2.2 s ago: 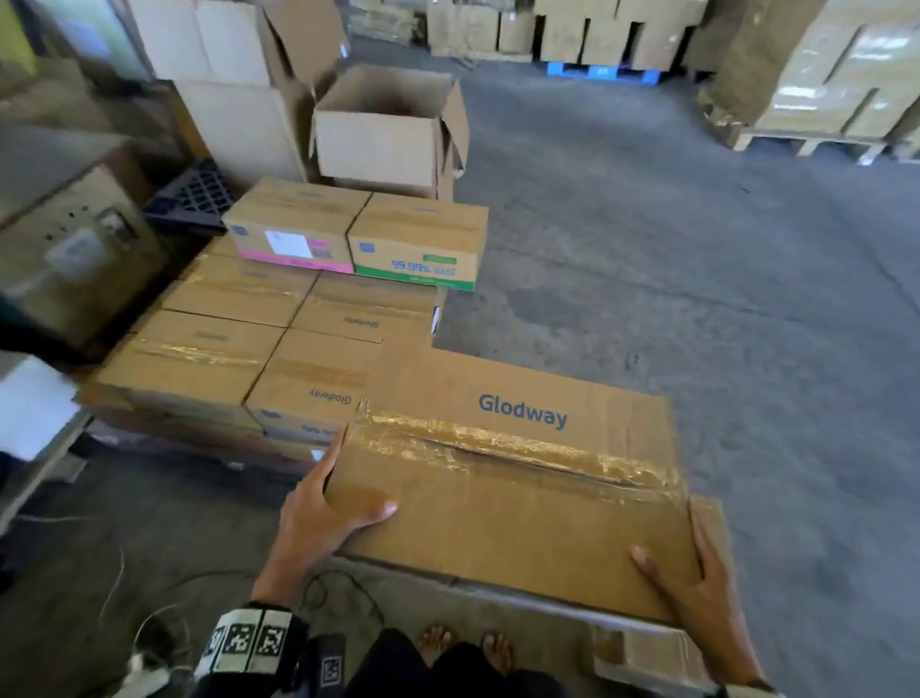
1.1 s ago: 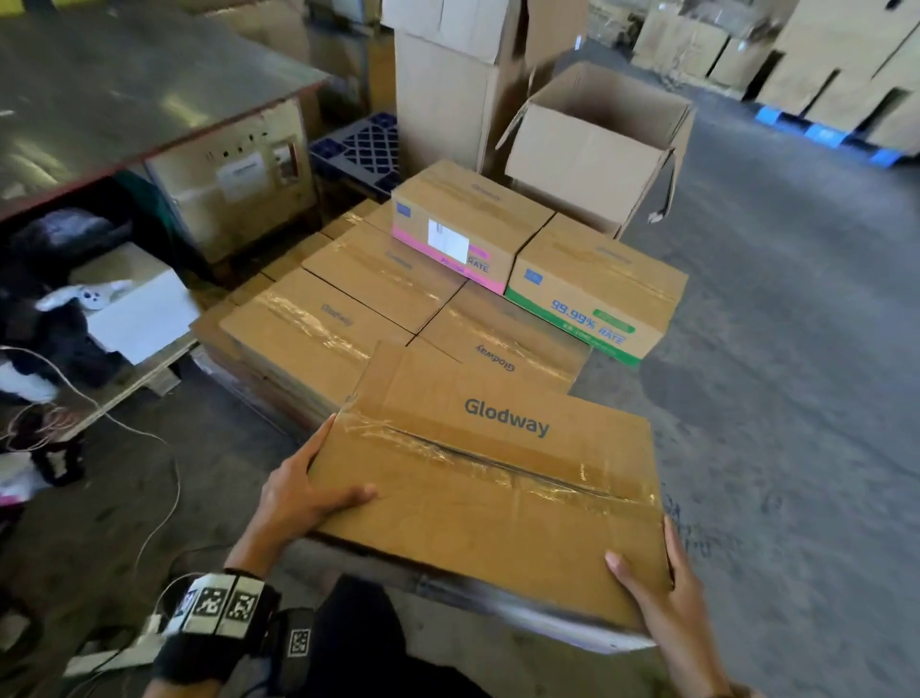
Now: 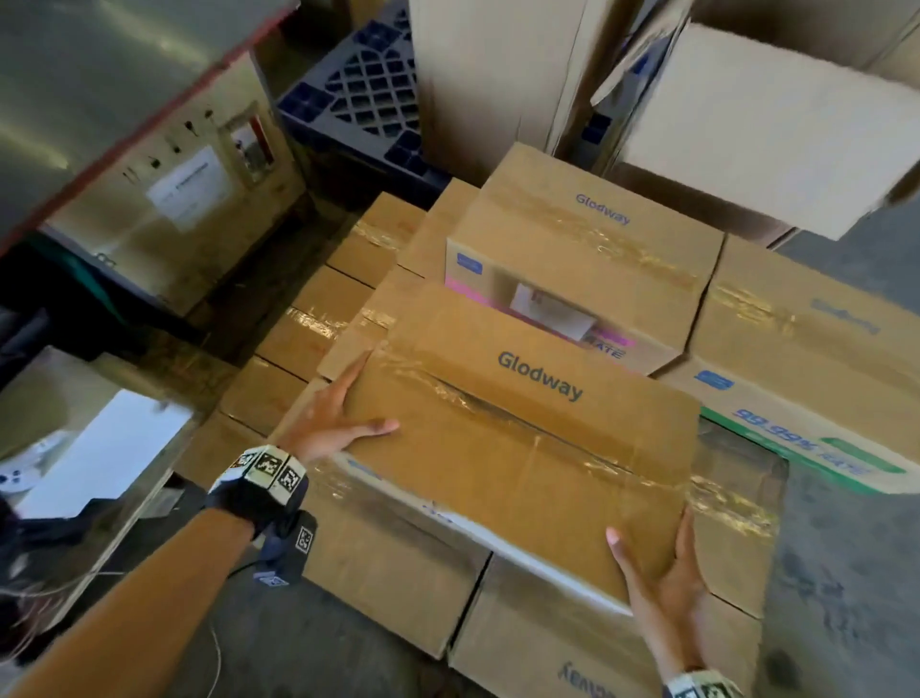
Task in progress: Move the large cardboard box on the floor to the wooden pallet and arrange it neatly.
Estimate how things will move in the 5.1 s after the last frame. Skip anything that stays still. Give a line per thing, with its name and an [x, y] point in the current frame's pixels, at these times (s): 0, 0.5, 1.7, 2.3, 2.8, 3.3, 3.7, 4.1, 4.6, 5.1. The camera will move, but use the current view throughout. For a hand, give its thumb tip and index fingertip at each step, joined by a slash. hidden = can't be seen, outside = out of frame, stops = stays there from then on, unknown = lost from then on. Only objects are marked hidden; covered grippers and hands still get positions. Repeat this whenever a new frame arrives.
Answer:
Glodway cardboard box with white side patch: [510, 439] [517, 382] [496, 363] stops
left hand: [397, 423]/[370, 348] [412, 365]/[391, 301] unknown
right hand: [609, 533]/[689, 498] [576, 452]/[646, 443] unknown

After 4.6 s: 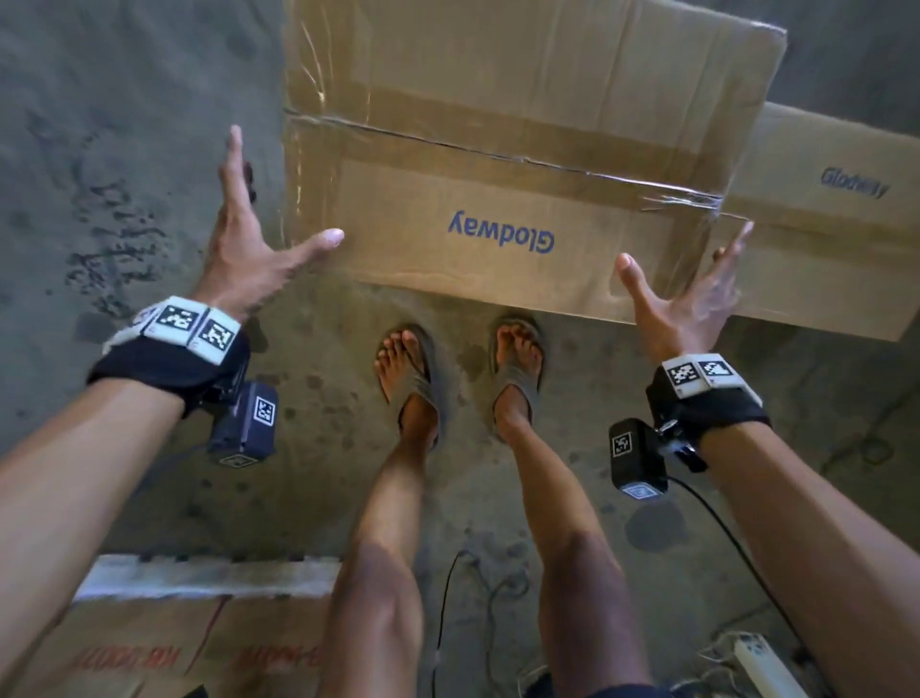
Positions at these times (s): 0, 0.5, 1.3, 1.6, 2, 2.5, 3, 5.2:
Glodway cardboard box with yellow stripe: [517, 155] [517, 156] hidden hidden hidden hidden outside outside
left hand: [344, 234]/[232, 128] [364, 238]/[264, 126] unknown
right hand: [622, 255]/[745, 228] [630, 266]/[724, 202] unknown

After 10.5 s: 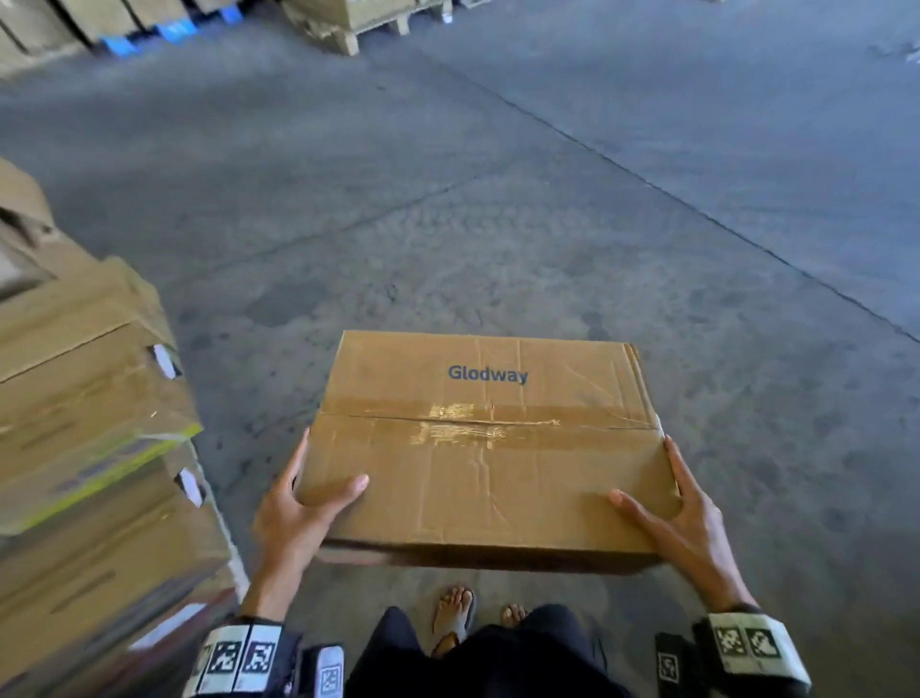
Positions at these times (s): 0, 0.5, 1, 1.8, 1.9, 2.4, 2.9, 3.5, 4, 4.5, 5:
Glodway cardboard box with pink stripe: [482, 443] [379, 528] [143, 663] outside outside outside outside outside outside outside hidden
left hand: [362, 482]/[307, 435] [271, 641]/[184, 624] outside outside outside outside outside outside outside unknown
right hand: [614, 495]/[672, 431] [511, 482]/[533, 403] [344, 534]/[368, 443] outside/[49, 545] outside/[21, 541] outside outside outside outside unknown

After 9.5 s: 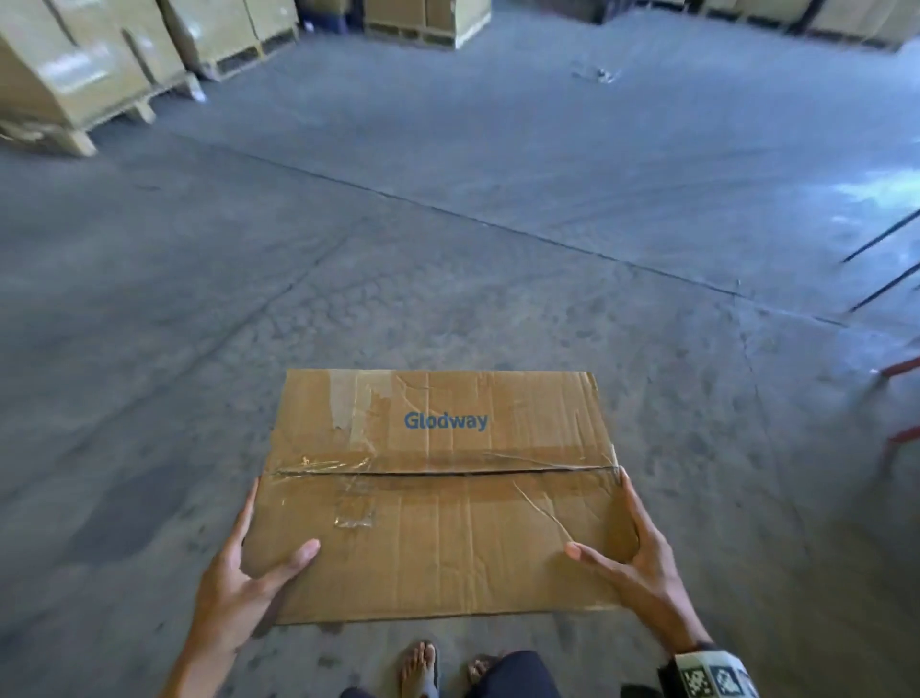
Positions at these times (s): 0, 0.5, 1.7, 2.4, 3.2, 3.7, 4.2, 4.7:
Glodway cardboard box with torn top and green print: [443, 486] [345, 539] outside outside outside hidden hidden hidden
left hand: [314, 551]/[259, 478] outside unknown
right hand: [567, 551]/[620, 464] [487, 524]/[499, 412] outside outside unknown

